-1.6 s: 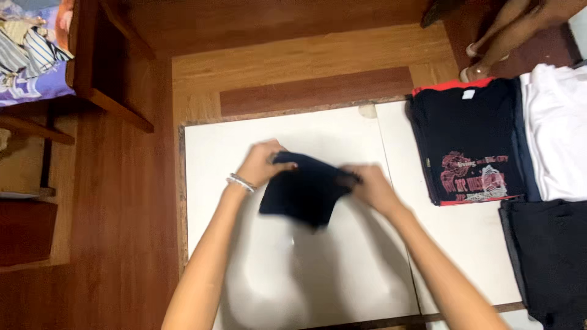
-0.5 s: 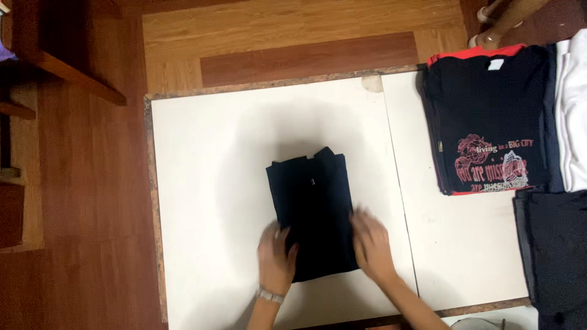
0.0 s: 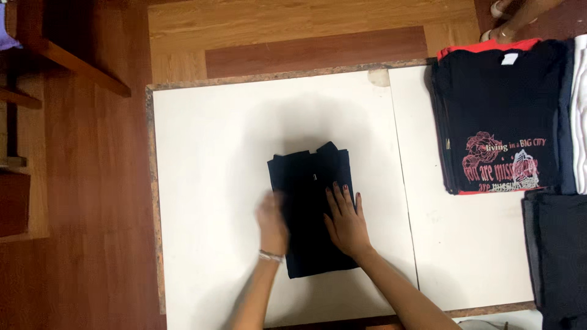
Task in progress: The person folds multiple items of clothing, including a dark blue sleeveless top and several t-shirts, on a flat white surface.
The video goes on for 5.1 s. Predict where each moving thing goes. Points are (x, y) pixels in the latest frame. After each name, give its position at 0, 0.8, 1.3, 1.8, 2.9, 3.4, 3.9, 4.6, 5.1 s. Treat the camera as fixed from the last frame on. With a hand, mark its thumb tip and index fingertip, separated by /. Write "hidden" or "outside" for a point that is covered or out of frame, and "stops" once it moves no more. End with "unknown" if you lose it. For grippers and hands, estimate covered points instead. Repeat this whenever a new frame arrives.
dark blue sleeveless top: (315, 213) (317, 216) (320, 215) (318, 216) (318, 232) (331, 256) (422, 259) (492, 264) (491, 267)
left hand: (280, 209)/(282, 191) (273, 167)/(271, 161) (272, 162)/(265, 152) (288, 190)/(274, 187) (311, 249)/(304, 239) (330, 278)/(316, 265) (418, 281)/(386, 258) (486, 277)/(467, 247) (456, 264)/(432, 252)
right hand: (325, 216)/(331, 189) (281, 244)/(282, 216) (301, 231)/(301, 212) (343, 177)/(348, 173) (340, 234)/(347, 221) (358, 269)/(363, 246) (455, 270)/(454, 251) (526, 274)/(530, 261) (475, 304)/(473, 276)

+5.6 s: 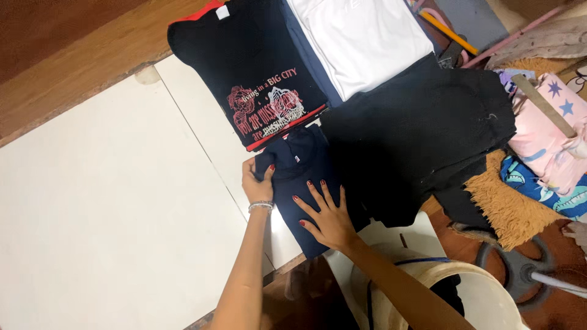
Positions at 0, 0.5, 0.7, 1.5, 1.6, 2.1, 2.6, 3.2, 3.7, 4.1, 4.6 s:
black skull-print t-shirt: (448, 293) (448, 293) (448, 293) (431, 286) (422, 280) (425, 279) outside (52, 306) (120, 264) (106, 253) (88, 259)
left hand: (273, 166)/(261, 159) (291, 185)/(281, 170) (324, 211)/(311, 183) (389, 282)/(412, 252) (387, 283)/(413, 252) (403, 274)/(413, 241) outside/(462, 293) (54, 270)/(83, 249) (91, 252)/(82, 240) (155, 249)/(158, 240) (152, 250)/(142, 247)
right hand: (302, 223)/(297, 199) (306, 206)/(304, 180) (307, 207)/(307, 179) (441, 287)/(448, 286) (433, 282)/(456, 280) (461, 298)/(460, 291) outside (69, 297)/(71, 257) (156, 215)/(158, 216) (140, 239)/(150, 223) (124, 240)/(126, 225)

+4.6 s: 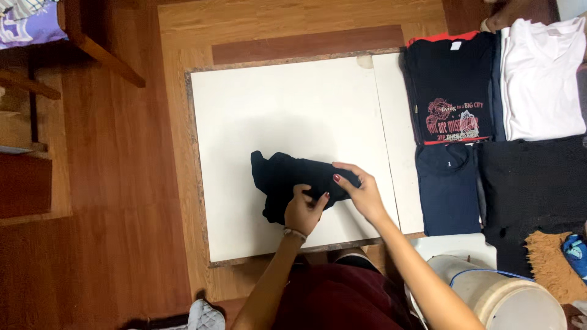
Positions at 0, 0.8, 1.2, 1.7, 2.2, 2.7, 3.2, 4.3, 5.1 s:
black skull-print t-shirt: (295, 182) (318, 156) (322, 171) (315, 171) (303, 181) (292, 173) (287, 189) (300, 177) (282, 195)
left hand: (326, 196)/(309, 191) (267, 122)/(273, 122) (282, 169)/(267, 155) (288, 172)/(297, 171) (298, 188)/(288, 174) (261, 160)/(279, 149) (282, 180)/(277, 165) (255, 175)/(263, 165) (266, 164)/(284, 161)
right hand: (337, 177)/(335, 167) (392, 139)/(395, 123) (366, 159)/(371, 156) (342, 180)/(342, 152) (321, 168)/(311, 159) (330, 173)/(335, 140) (306, 175)/(297, 168) (383, 130)/(386, 126) (313, 195)/(304, 185)

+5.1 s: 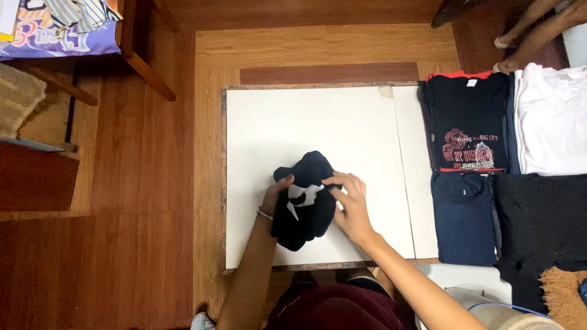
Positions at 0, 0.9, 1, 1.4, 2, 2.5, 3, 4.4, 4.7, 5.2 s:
black skull-print t-shirt: (305, 202) (339, 183) (342, 185) (326, 183) (312, 169) (298, 151) (343, 142) (360, 150) (323, 178) (320, 201)
left hand: (288, 176)/(304, 174) (325, 204)/(323, 193) (325, 205)/(326, 195) (308, 167)/(317, 172) (268, 132)/(265, 149) (304, 146)/(290, 134) (334, 185)/(324, 172) (264, 144)/(270, 141) (273, 227)/(287, 218) (282, 186)/(268, 174)
right hand: (331, 206)/(324, 195) (376, 152)/(378, 153) (387, 147)/(388, 145) (354, 167)/(374, 137) (419, 115)/(408, 117) (329, 157)/(332, 152) (394, 82)/(391, 85) (465, 122)/(464, 117) (394, 216)/(386, 210) (364, 186)/(377, 175)

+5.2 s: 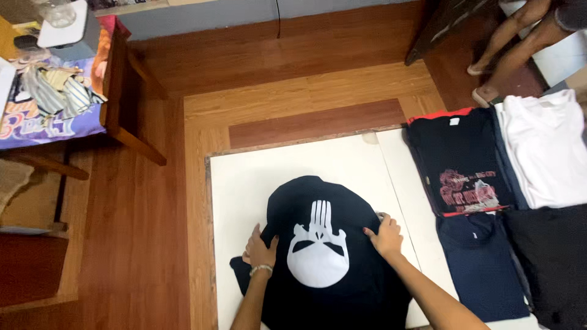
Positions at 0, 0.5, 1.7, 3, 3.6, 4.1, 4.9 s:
black skull-print t-shirt: (319, 252) (317, 232) (320, 246) (322, 240) (310, 252) (308, 177) (304, 168)
left hand: (277, 239)/(261, 226) (276, 255)/(276, 250) (296, 288)/(293, 283) (260, 203)/(263, 194) (183, 221)/(185, 217) (56, 112)/(57, 107) (26, 203)/(36, 194)
right hand: (365, 230)/(377, 217) (375, 253)/(370, 245) (379, 241)/(377, 230) (406, 214)/(394, 207) (419, 203)/(419, 197) (576, 62)/(568, 50) (515, 18)/(506, 8)

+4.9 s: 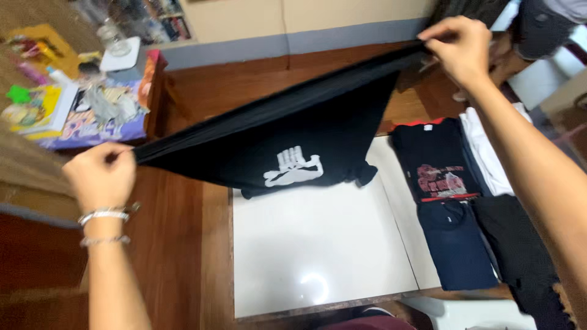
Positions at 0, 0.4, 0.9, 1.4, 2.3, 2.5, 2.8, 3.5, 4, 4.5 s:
black skull-print t-shirt: (298, 139) (223, 179) (292, 216) (319, 224) (326, 230) (330, 221) (319, 189) (298, 172) (320, 235) (319, 239)
left hand: (121, 154)/(125, 150) (62, 316)/(75, 310) (281, 280)/(284, 279) (325, 243)/(325, 241) (249, 276)/(226, 278) (245, 262)/(234, 262) (217, 193)/(218, 197) (181, 198)/(169, 207) (250, 300)/(232, 298) (235, 238)/(220, 238)
right hand: (432, 43)/(425, 37) (300, 35)/(293, 31) (319, 86)/(312, 86) (381, 147)/(373, 144) (410, 264)/(428, 268) (414, 242)/(425, 248) (422, 157)/(424, 163) (430, 143)/(436, 149) (416, 260)/(423, 257) (383, 201)/(393, 196)

